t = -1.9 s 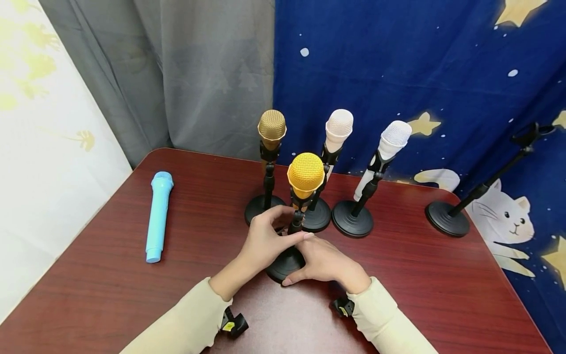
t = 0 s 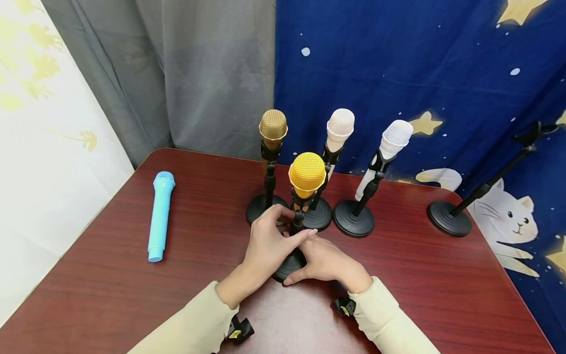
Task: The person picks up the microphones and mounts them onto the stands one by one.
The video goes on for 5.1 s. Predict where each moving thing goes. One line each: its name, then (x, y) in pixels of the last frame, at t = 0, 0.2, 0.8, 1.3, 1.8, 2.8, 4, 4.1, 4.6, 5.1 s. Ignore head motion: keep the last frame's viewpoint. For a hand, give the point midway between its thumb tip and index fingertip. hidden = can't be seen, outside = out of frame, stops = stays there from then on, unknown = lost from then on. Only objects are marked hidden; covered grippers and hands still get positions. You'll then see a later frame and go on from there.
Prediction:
yellow microphone: (306, 182) (306, 182) (307, 182) (306, 182) (307, 181) (314, 186) (430, 220) (437, 220) (456, 204) (458, 186)
black microphone stand: (296, 232) (296, 232) (296, 233) (296, 233) (296, 234) (300, 239) (393, 265) (398, 264) (415, 250) (419, 232)
left hand: (300, 225) (298, 225) (297, 228) (295, 229) (296, 228) (286, 269) (367, 300) (371, 300) (386, 287) (393, 268)
right hand: (279, 261) (279, 261) (280, 263) (286, 270) (284, 270) (289, 271) (367, 297) (371, 296) (389, 281) (395, 262)

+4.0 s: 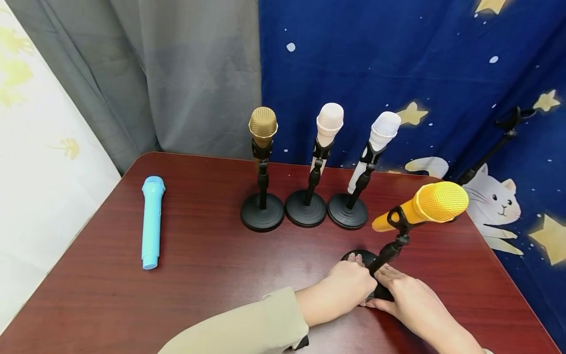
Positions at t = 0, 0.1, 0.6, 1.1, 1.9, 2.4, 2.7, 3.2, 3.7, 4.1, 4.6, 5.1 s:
yellow microphone: (421, 208) (428, 209) (445, 192) (445, 174) (436, 146) (433, 141) stops
black microphone stand: (387, 255) (392, 254) (409, 239) (413, 221) (410, 192) (408, 188) (411, 192) stops
light blue microphone: (152, 222) (152, 222) (152, 222) (152, 222) (152, 222) (152, 222) (152, 222) (152, 222) (152, 222) (152, 222) (151, 220) (166, 209)
black microphone stand: (468, 175) (468, 175) (468, 175) (468, 175) (468, 175) (468, 175) (468, 175) (468, 175) (468, 175) (480, 182) (484, 187) (492, 205)
left hand: (364, 291) (368, 290) (382, 277) (388, 258) (384, 225) (384, 217) (379, 233) (264, 212) (157, 207) (146, 217) (145, 226) (160, 214)
right hand: (365, 288) (368, 287) (385, 270) (390, 252) (387, 222) (389, 216) (417, 197) (486, 172) (485, 164) (477, 159) (461, 167) (464, 187)

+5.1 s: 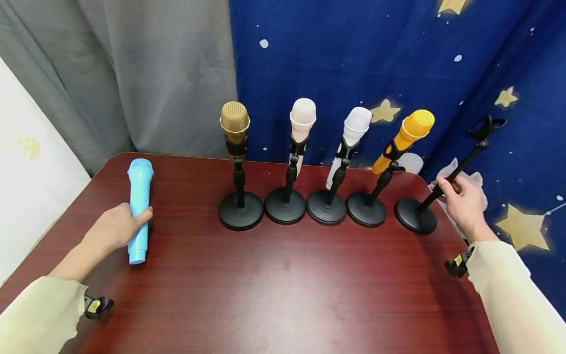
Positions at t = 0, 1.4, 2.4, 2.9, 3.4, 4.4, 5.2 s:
light blue microphone: (139, 209) (202, 198) (230, 186) (252, 157) (246, 138) (296, 130) (298, 142)
black microphone stand: (441, 188) (409, 229) (349, 234) (331, 235) (309, 235) (288, 234) (283, 232)
left hand: (132, 215) (205, 198) (236, 174) (250, 154) (251, 131) (308, 146) (308, 150)
right hand: (435, 180) (406, 221) (339, 231) (317, 233) (293, 235) (273, 235) (269, 236)

